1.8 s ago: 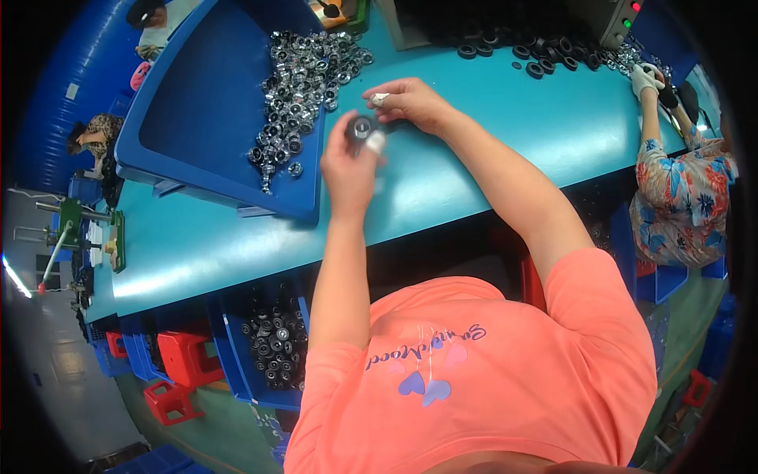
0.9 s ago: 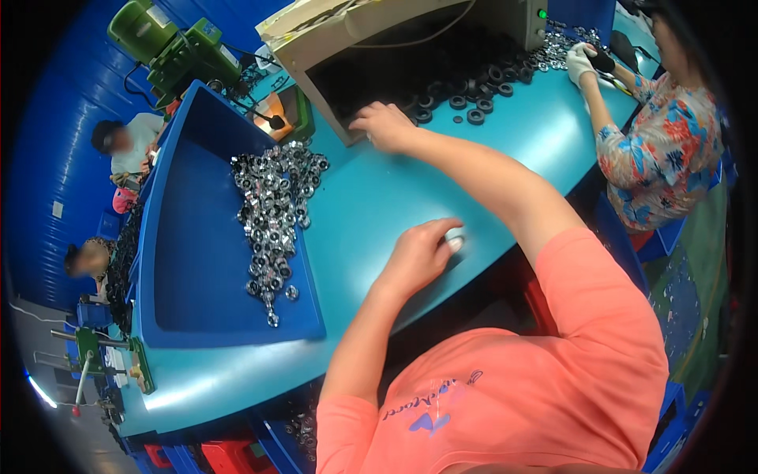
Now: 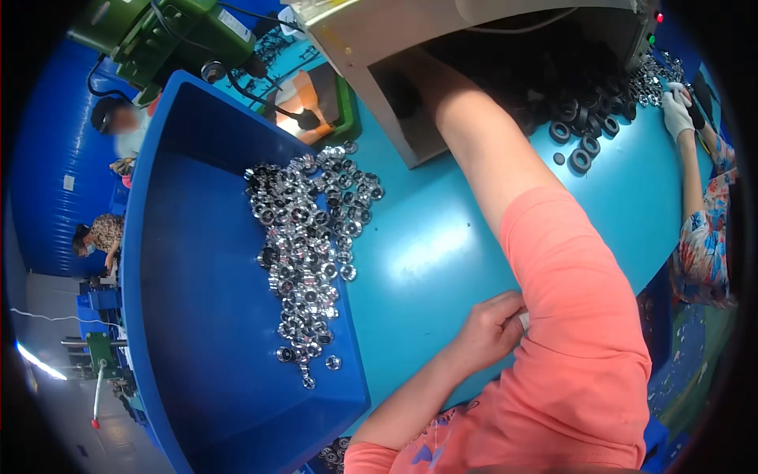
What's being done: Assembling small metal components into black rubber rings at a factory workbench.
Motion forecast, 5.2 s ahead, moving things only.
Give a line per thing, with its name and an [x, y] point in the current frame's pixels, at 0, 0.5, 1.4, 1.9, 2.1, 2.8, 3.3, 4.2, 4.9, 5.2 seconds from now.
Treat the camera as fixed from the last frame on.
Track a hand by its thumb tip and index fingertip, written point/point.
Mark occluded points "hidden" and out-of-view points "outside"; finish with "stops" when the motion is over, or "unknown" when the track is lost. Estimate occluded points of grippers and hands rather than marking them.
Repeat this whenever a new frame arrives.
bunch of black rubber rings: hidden hidden [433, 158] [459, 127] [464, 130] [478, 123] [489, 127] [454, 175] [512, 178] [512, 178]
chrome metal hub: hidden hidden hidden hidden hidden hidden hidden hidden [397, 207] [427, 205]
left hand: [524, 317]/[532, 304] [529, 315]/[537, 299] [523, 304]/[533, 291] [524, 305]/[532, 291] [524, 304]/[534, 290] [520, 302]/[531, 288] [526, 302]/[535, 287] [527, 301]/[534, 286] [525, 296]/[529, 289] [480, 273]/[482, 257]
right hand: [361, 40]/[358, 31] [409, 83]/[399, 76] [435, 146]/[423, 136] [445, 86]/[467, 52] [421, 91]/[420, 61] [459, 81]/[463, 61] [544, 119]/[572, 85] [484, 148]/[474, 124] [407, 185]/[389, 164] [449, 175]/[446, 153]

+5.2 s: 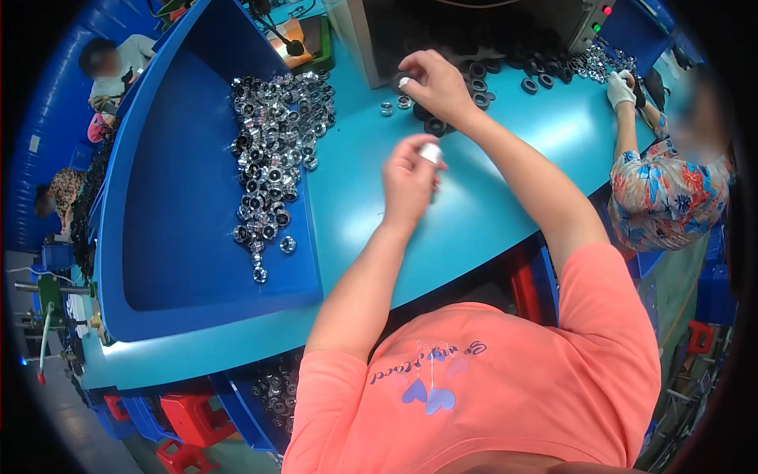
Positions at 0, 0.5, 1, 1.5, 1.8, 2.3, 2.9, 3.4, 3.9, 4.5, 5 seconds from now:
black rubber ring: [403, 79] [353, 142] [363, 141] [354, 145] [349, 149] [352, 147] [363, 144] [357, 141] stops
chrome metal hub: [386, 108] [386, 117] [385, 124] [389, 114] [384, 124] [378, 123] [374, 141] [356, 143] stops
left hand: [430, 152]/[432, 143] [334, 141]/[347, 123] [339, 143]/[356, 120] [328, 142]/[348, 135] [320, 145]/[346, 142] [323, 145]/[350, 141] [350, 140]/[358, 131] [359, 138]/[359, 126] [358, 141]/[355, 129] [354, 142]/[354, 127] [360, 142]/[355, 127]
right hand: [406, 85]/[405, 69] [369, 131]/[357, 123] [387, 132]/[381, 121] [386, 121]/[375, 107] [385, 136]/[374, 117] [386, 137]/[370, 114] [383, 148]/[374, 132] [384, 142]/[368, 123] [370, 148]/[363, 137] stops

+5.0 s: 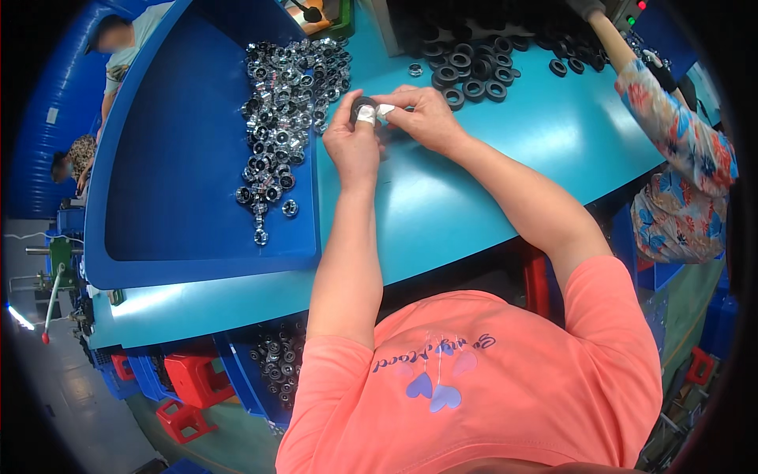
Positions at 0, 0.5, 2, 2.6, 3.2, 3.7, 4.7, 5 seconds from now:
black rubber ring: [365, 111] [380, 103] [404, 227] hidden hidden hidden hidden hidden
chrome metal hub: [365, 111] [380, 101] [405, 227] hidden hidden hidden hidden hidden
black rubber ring: hidden hidden hidden hidden [445, 75] [358, 117] [351, 113] [354, 120]
chrome metal hub: [416, 70] [416, 70] [416, 70] [416, 70] [416, 70] [407, 77] [390, 91] [387, 99]
left hand: [370, 108]/[366, 92] [387, 115]/[377, 90] [416, 239]/[389, 202] [341, 327]/[328, 308] [412, 147]/[415, 136] [336, 118]/[357, 98] [338, 121]/[343, 96] [375, 123]/[345, 106]
right hand: [384, 112]/[374, 103] [388, 105]/[379, 101] [437, 54]/[436, 50] [423, 71]/[415, 56] [439, 89]/[440, 65] [390, 99]/[375, 71] [396, 101]/[387, 85] [392, 108]/[382, 90]

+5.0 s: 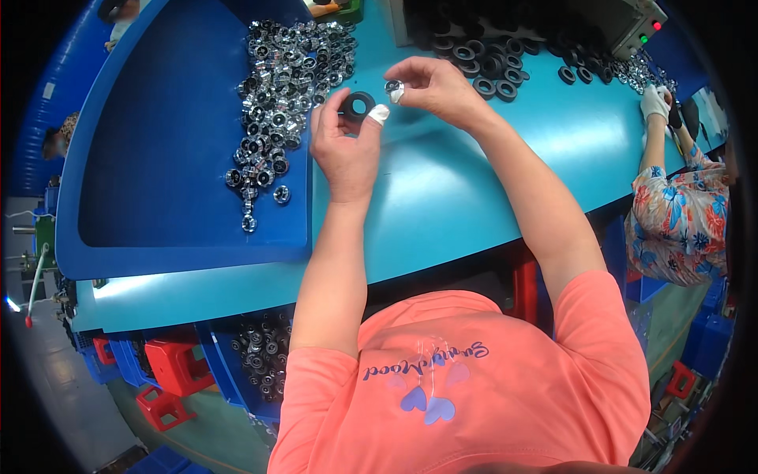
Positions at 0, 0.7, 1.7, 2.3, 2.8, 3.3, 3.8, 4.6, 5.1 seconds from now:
black rubber ring: [358, 107] [352, 101] [353, 106] [356, 106] [355, 109] [371, 104] [369, 107] [372, 112] [333, 276]
chrome metal hub: [393, 88] [382, 93] [352, 107] [354, 108] [355, 110] [371, 104] [372, 106] [376, 112] [333, 283]
left hand: [379, 111]/[349, 91] [348, 106]/[353, 87] [355, 103]/[356, 89] [356, 104]/[355, 87] [360, 110]/[351, 90] [381, 117]/[367, 85] [382, 119]/[370, 88] [391, 128]/[374, 101] [321, 295]/[331, 257]
right hand: [398, 97]/[389, 79] [381, 104]/[376, 83] [376, 114]/[361, 89] [370, 116]/[354, 95] [371, 112]/[357, 98] [372, 107]/[368, 98] [376, 107]/[368, 102] [413, 68]/[410, 51] [421, 80]/[425, 72]

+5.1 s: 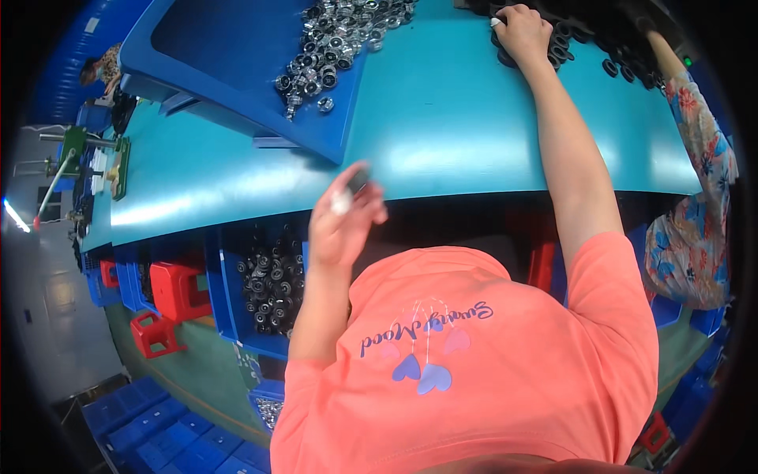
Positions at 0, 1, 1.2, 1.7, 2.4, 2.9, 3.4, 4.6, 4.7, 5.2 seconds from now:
chrome metal hub: hidden hidden hidden [411, 31] [432, 29] [430, 40] [428, 30] [404, 46] stops
left hand: [343, 193]/[361, 166] [382, 37]/[407, 24] [382, 41]/[408, 27] [375, 40]/[399, 25] [427, 47]/[405, 28] [425, 54]/[403, 33] [408, 40]/[403, 24] [405, 45]/[406, 33] stops
right hand: [475, 39]/[480, 34] [434, 32]/[429, 14] [423, 24]/[416, 5] [413, 36]/[407, 22] [444, 26]/[431, 21] [439, 42]/[423, 33] [432, 39]/[424, 22] [417, 49]/[411, 38] stops

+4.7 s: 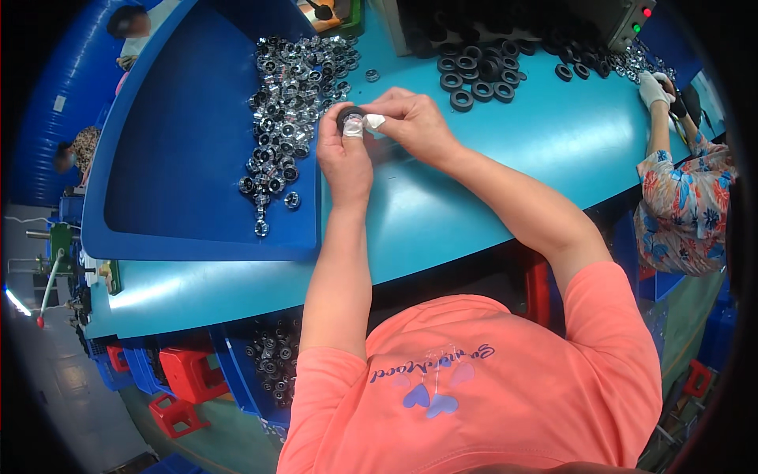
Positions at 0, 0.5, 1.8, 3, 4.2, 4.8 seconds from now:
black rubber ring: [352, 120] [352, 120] [369, 114] [363, 124] hidden hidden
chrome metal hub: [353, 121] [353, 121] [370, 112] [364, 125] hidden hidden
left hand: [354, 120]/[352, 105] [355, 117]/[351, 103] [384, 125]/[366, 98] [341, 133]/[378, 135] [346, 115]/[367, 96] [332, 120]/[349, 102]
right hand: [366, 124]/[359, 112] [369, 122]/[360, 109] [373, 110]/[365, 113] [372, 102]/[358, 99] [387, 109]/[371, 87] [377, 87]/[371, 74]

